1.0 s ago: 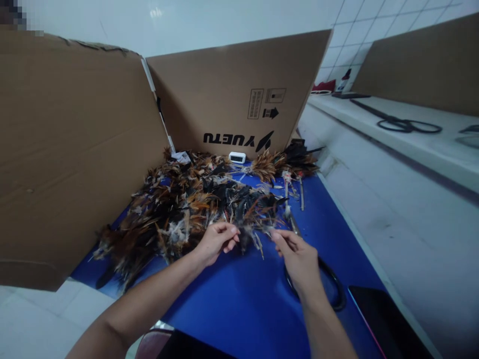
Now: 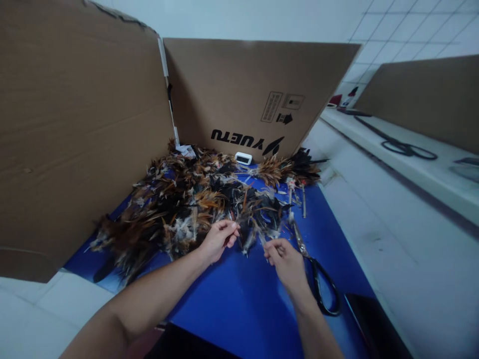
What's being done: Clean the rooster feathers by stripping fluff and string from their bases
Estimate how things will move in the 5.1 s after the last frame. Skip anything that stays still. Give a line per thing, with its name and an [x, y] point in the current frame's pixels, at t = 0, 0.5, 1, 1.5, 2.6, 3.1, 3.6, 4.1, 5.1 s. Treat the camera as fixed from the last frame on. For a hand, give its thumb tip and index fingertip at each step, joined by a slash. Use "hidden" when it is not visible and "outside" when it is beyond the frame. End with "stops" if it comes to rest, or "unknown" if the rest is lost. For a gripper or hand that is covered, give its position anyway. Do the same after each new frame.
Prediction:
small bunch of brown rooster feathers: [250, 214] [247, 213] [250, 221] [257, 232] [251, 217] [247, 213] [250, 215] [250, 218] [256, 231]
left hand: [237, 223]/[239, 229] [236, 223]/[238, 228] [240, 226]/[243, 232] [245, 231]/[245, 242] [240, 226]/[240, 235] [237, 223]/[236, 231] [238, 225]/[238, 233] [240, 226]/[239, 234] [246, 233]/[244, 240]
right hand: [266, 243]/[268, 247] [263, 236]/[265, 234] [252, 237]/[255, 237] [254, 238]/[252, 237] [260, 238]/[258, 237] [247, 250]/[252, 255] [257, 244]/[262, 250] [261, 239]/[266, 237] [255, 238]/[254, 243]

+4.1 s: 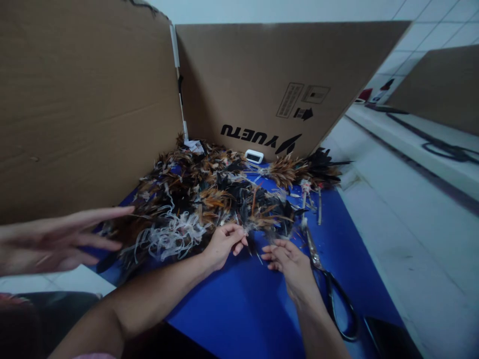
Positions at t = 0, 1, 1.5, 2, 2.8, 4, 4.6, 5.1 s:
small bunch of brown rooster feathers: [258, 221] [264, 236] [265, 239] [265, 238] [257, 223] [267, 239] [258, 225] [264, 235]
left hand: [246, 229]/[245, 237] [252, 238]/[250, 244] [255, 242]/[251, 249] [253, 239]/[251, 247] [247, 231]/[247, 238] [255, 239]/[252, 247] [247, 230]/[246, 239] [252, 236]/[250, 245]
right hand: [269, 244]/[274, 243] [262, 243]/[260, 248] [260, 246]/[261, 253] [260, 246]/[260, 245] [271, 248]/[270, 245] [260, 246]/[261, 245] [254, 247]/[257, 253] [258, 246]/[257, 251]

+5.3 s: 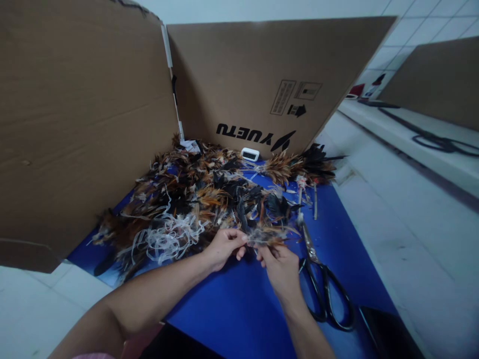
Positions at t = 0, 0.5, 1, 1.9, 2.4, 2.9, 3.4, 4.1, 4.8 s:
left hand: [250, 235]/[248, 245] [250, 237]/[248, 246] [251, 238]/[250, 246] [251, 238]/[251, 246] [253, 239]/[250, 247] [252, 239]/[250, 247] [250, 237]/[249, 244] [252, 241]/[249, 248] [254, 244]/[252, 256]

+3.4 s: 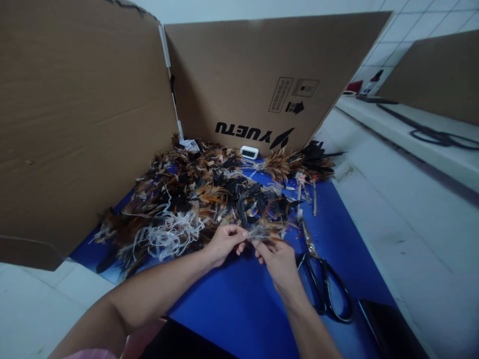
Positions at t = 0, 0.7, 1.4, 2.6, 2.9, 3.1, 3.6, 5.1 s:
small bunch of brown rooster feathers: [263, 230] [264, 231] [266, 231] [264, 225] [249, 204] [247, 201] [243, 199] [252, 207]
slender brown feather: hidden hidden hidden hidden hidden hidden [265, 228] [275, 214]
left hand: [250, 233]/[249, 240] [252, 236]/[249, 244] [254, 240]/[252, 251] [252, 236]/[252, 244] [240, 220]/[242, 225] [238, 218]/[240, 223] [236, 216]/[238, 220] [243, 224]/[244, 231]
right hand: [254, 241]/[254, 243] [253, 237]/[254, 245] [254, 239]/[256, 249] [259, 236]/[258, 238] [264, 236]/[261, 235] [258, 246]/[257, 248] [263, 241]/[261, 244] [264, 232]/[266, 236]

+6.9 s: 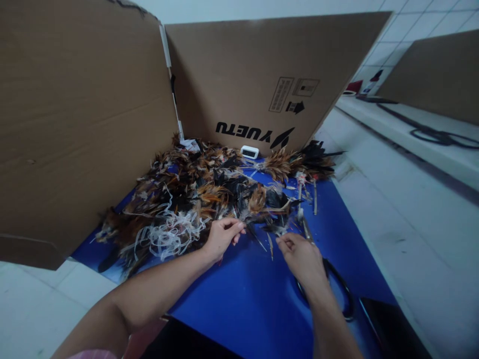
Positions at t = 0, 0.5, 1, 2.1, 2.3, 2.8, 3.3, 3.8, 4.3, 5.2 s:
small bunch of brown rooster feathers: [255, 205] [252, 203] [252, 202] [255, 205] [259, 210] [262, 217] [263, 218] [264, 218] [264, 219] [244, 197]
narrow brown feather: hidden hidden [280, 227] [274, 229] [273, 230] [268, 235] [266, 237] [266, 238] [265, 238] hidden
left hand: [244, 223]/[244, 231] [243, 222]/[243, 228] [242, 221]/[242, 227] [244, 223]/[244, 232] [247, 226]/[247, 236] [251, 230]/[250, 240] [251, 231]/[249, 241] [252, 232]/[250, 241] [252, 232]/[250, 242] [238, 216]/[238, 224]
right hand: [280, 240]/[280, 245] [278, 244]/[276, 250] [285, 230]/[284, 216] [267, 230]/[267, 229] [263, 233]/[264, 231] [259, 233]/[259, 232] [256, 234]/[256, 233] [256, 235]/[255, 234] [254, 236]/[256, 236] [264, 239]/[263, 241]

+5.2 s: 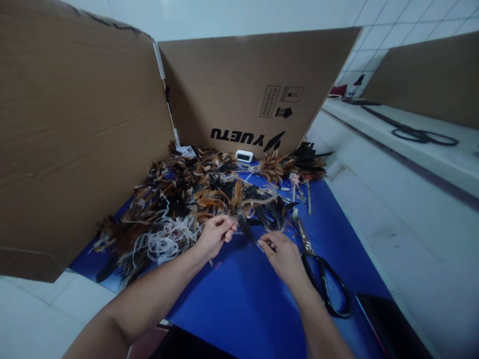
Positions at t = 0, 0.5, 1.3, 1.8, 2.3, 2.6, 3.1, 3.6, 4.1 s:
small bunch of brown rooster feathers: [239, 200] [232, 195] [230, 195] [228, 192] [227, 192] [228, 194] [236, 201] [250, 210] [253, 214]
dark brown feather: hidden hidden hidden hidden [239, 212] [244, 217] [260, 231] [266, 237] [269, 237]
left hand: [234, 219]/[234, 227] [230, 215]/[228, 221] [227, 213]/[227, 219] [226, 211]/[225, 216] [224, 210]/[225, 215] [225, 211]/[226, 215] [231, 217]/[234, 224] [241, 228]/[243, 234] [246, 232]/[244, 240]
right hand: [261, 240]/[260, 243] [268, 241]/[267, 246] [246, 244]/[242, 234] [250, 222]/[243, 217] [240, 212]/[236, 214] [247, 211]/[246, 214] [258, 232]/[262, 231] [259, 236]/[259, 234] [262, 234]/[261, 230]

